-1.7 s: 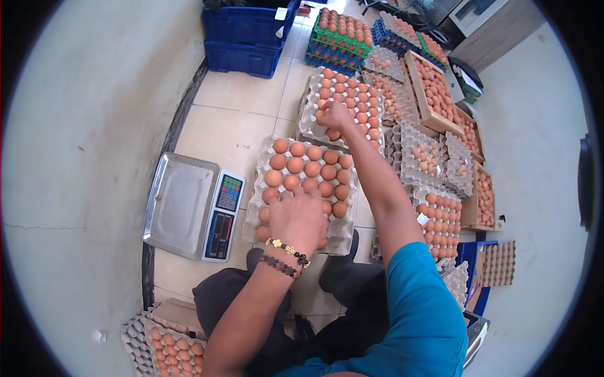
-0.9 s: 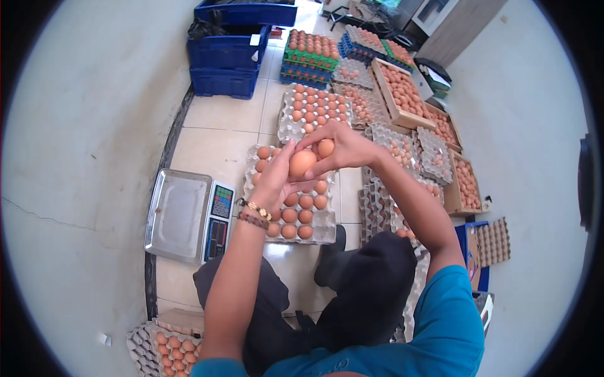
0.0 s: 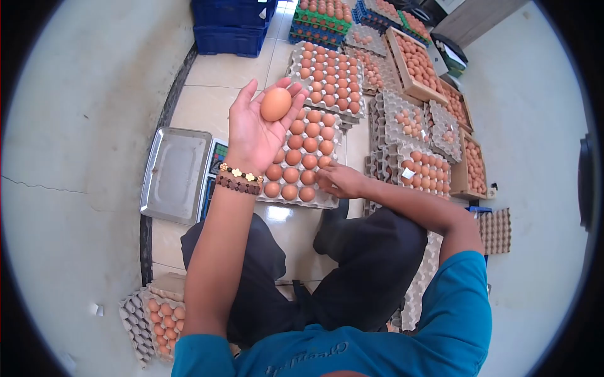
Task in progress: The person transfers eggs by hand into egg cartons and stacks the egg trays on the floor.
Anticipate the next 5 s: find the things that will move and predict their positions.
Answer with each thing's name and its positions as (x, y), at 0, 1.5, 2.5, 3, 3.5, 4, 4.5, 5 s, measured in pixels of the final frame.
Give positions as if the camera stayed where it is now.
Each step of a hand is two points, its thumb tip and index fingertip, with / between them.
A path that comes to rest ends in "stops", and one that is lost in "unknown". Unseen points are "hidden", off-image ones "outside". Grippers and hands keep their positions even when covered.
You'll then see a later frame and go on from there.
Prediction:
brown egg: (276, 104) (271, 101) (256, 107) (256, 107) (278, 201) (212, 298) (187, 337) (175, 355)
brown egg: hidden (342, 101) (336, 170) (323, 195) stops
brown egg: hidden (348, 92) (351, 159) (349, 168) (342, 185) (256, 340) (208, 352) hidden
left hand: (255, 80)/(289, 82) (253, 79)/(278, 82) (240, 90)/(263, 88) (246, 86)/(264, 84) (294, 176)/(309, 186) (270, 349)/(267, 331) (211, 352)/(211, 346) (176, 351)/(180, 361)
right hand: (325, 190)/(318, 177) (341, 78)/(340, 85) (342, 178)/(338, 166) (327, 199)/(327, 191) (335, 195)/(335, 163) (258, 354)/(243, 343) (224, 370)/(201, 356) (220, 347)/(212, 340)

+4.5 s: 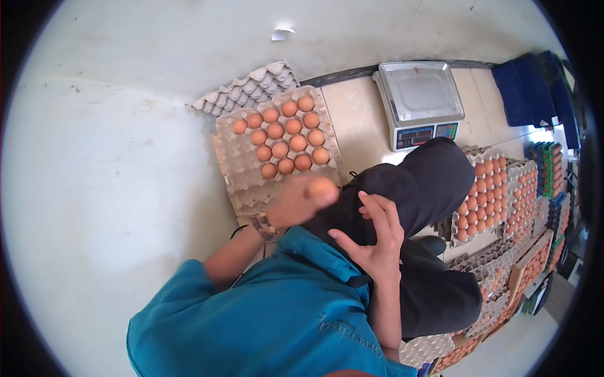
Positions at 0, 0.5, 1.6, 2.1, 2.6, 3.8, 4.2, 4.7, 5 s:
brown egg: (316, 157) (241, 142) hidden hidden hidden hidden hidden hidden hidden
brown egg: (321, 190) hidden (248, 162) hidden hidden hidden hidden hidden hidden
gray cardboard egg tray: (425, 351) (425, 351) (425, 351) (417, 350) (452, 373) (492, 207) stops
brown egg: hidden hidden hidden hidden (515, 222) (515, 222) (512, 220) (516, 236) (520, 239)
left hand: (331, 196)/(328, 191) (253, 143)/(232, 150) (259, 157)/(249, 152) (266, 139)/(256, 128) (445, 108)/(445, 82) (555, 175)/(557, 164) (559, 173)/(559, 165) (558, 180)/(557, 168) (557, 181)/(556, 170)
right hand: (340, 226)/(363, 195) (378, 212)/(382, 199) (459, 369)/(460, 365) (403, 341)/(418, 357) (440, 369)/outside (479, 204)/(496, 196) (514, 218)/(513, 228) (523, 227)/(518, 228) (516, 231)/(509, 236)

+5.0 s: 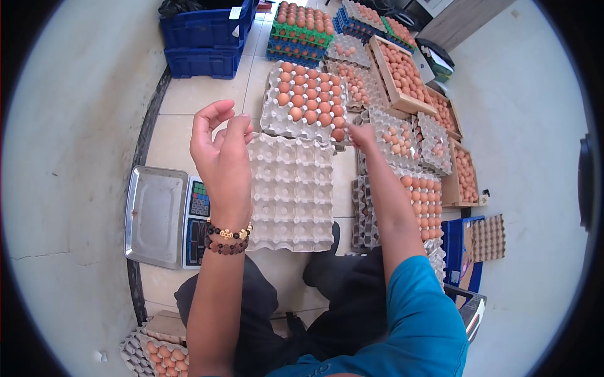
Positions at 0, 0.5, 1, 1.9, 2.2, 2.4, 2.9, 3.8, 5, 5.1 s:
brown egg: (354, 133) (364, 138) (331, 161) (308, 156) hidden hidden hidden (308, 154) stops
brown egg: (338, 135) (344, 128) (275, 144) (284, 144) (294, 153) (304, 142) (290, 154) stops
brown egg: (339, 122) (339, 122) (339, 122) (339, 122) (339, 122) (339, 122) (339, 122) (345, 127) (315, 158) (314, 155)
brown egg: (325, 119) (325, 119) (325, 119) (325, 119) (325, 119) (325, 119) (325, 119) (325, 119) (271, 127) (268, 128)
left hand: (244, 114)/(231, 104) (293, 150)/(283, 114) (289, 143)/(288, 129) (269, 132)/(287, 134) (280, 139)/(294, 137) (257, 128)/(252, 127) (234, 120)/(239, 116) (256, 123)/(256, 118) (249, 128)/(276, 116) (253, 133)/(273, 118)
right hand: (343, 125)/(348, 133) (347, 122)/(342, 129) (354, 116)/(308, 142) (311, 146)/(314, 134) (294, 157)/(285, 132) (296, 147)/(300, 133) (296, 152)/(297, 142) (336, 112)/(338, 116) (325, 152)/(307, 144) (313, 163)/(311, 147)

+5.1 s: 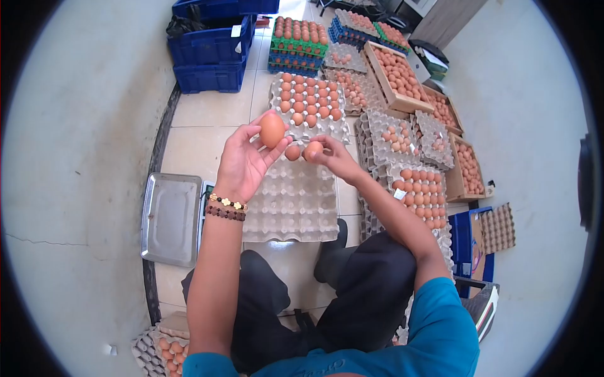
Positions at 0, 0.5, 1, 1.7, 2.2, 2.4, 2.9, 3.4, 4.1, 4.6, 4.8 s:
brown egg: (313, 151) (309, 168) stops
brown egg: (272, 130) (288, 132) (300, 145) (292, 167) stops
brown egg: (311, 120) (311, 120) (311, 120) (310, 119) (340, 108) (338, 112) (331, 126) (320, 147) (310, 186) stops
brown egg: (324, 112) (324, 112) (324, 112) (324, 112) (324, 112) (324, 112) (324, 108) (277, 140) (293, 136) (295, 169) (291, 182)
left hand: (257, 126)/(273, 115) (276, 124)/(287, 127) (271, 134)/(259, 136) (267, 117)/(258, 114) (269, 119)/(259, 116) (274, 122)/(264, 118) (287, 132)/(277, 118) (291, 142)/(286, 127) (285, 129)/(294, 133) (268, 135)/(236, 128) (250, 123)/(228, 123)
right hand: (313, 157)/(310, 143) (316, 158)/(313, 149) (295, 154)/(298, 135) (312, 119)/(322, 121) (344, 99)/(334, 102) (326, 111)/(329, 110) (323, 112)/(329, 115) (315, 128)/(302, 135) (310, 175)/(309, 162) (294, 179)/(298, 160) (295, 194)/(289, 180)

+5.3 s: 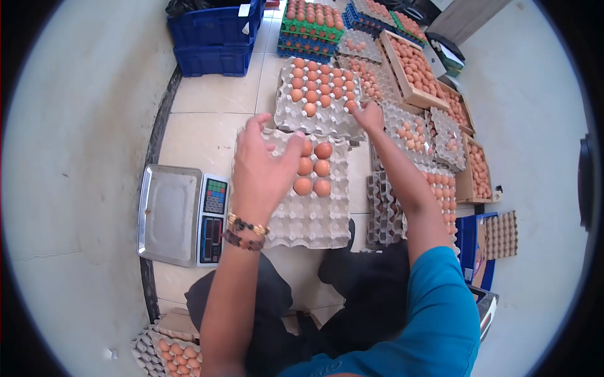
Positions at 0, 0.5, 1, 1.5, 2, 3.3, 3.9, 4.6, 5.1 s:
brown egg: (352, 107) (362, 94) (346, 105) (325, 120) (297, 140) (284, 165) stops
brown egg: (311, 96) (311, 96) (309, 96) (316, 87) (284, 144) stops
brown egg: hidden hidden hidden hidden (312, 103) hidden (323, 85) (318, 127) (282, 185)
brown egg: hidden hidden hidden hidden (298, 102) (306, 81) (317, 99) (334, 130) (322, 156)
left hand: (299, 136)/(265, 117) (319, 148)/(290, 125) (321, 150)/(292, 127) (304, 126)/(282, 115) (229, 105)/(238, 105) (257, 100)/(256, 100) (264, 111)/(257, 106) (270, 103)/(270, 101) (261, 109)/(261, 103)
right hand: (353, 109)/(363, 107) (364, 88)/(362, 92) (304, 93)/(318, 87) (322, 80)/(324, 89) (287, 151)/(289, 134) (312, 90)/(312, 83) (323, 84)/(334, 83) (318, 122)/(313, 123) (288, 164)/(289, 167)

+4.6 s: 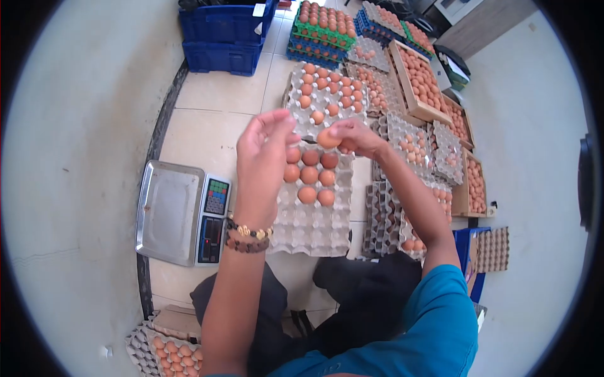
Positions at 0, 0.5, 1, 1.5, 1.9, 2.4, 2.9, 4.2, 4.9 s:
brown egg: (328, 139) (287, 192) stops
brown egg: (346, 146) (334, 171) (318, 200) (286, 213) stops
brown egg: hidden hidden hidden (324, 73) (324, 73) (324, 72) (323, 71) (307, 218) (307, 216)
brown egg: (310, 69) (310, 69) (310, 69) (310, 69) (310, 69) (308, 66) hidden (325, 216) (327, 221)
left hand: (292, 120)/(290, 115) (286, 128)/(282, 118) (300, 136)/(304, 129) (299, 136)/(297, 125) (303, 135)/(298, 127) (298, 166)/(287, 147) (307, 171)/(295, 148) (289, 147)/(275, 136) (297, 148)/(282, 138)
right hand: (330, 135)/(324, 135) (298, 175)/(297, 177) (320, 212)/(312, 185) (296, 223)/(291, 209) (323, 107)/(322, 102) (308, 71)/(306, 60) (323, 65)/(328, 69) (316, 222)/(316, 208) (327, 227)/(326, 217)

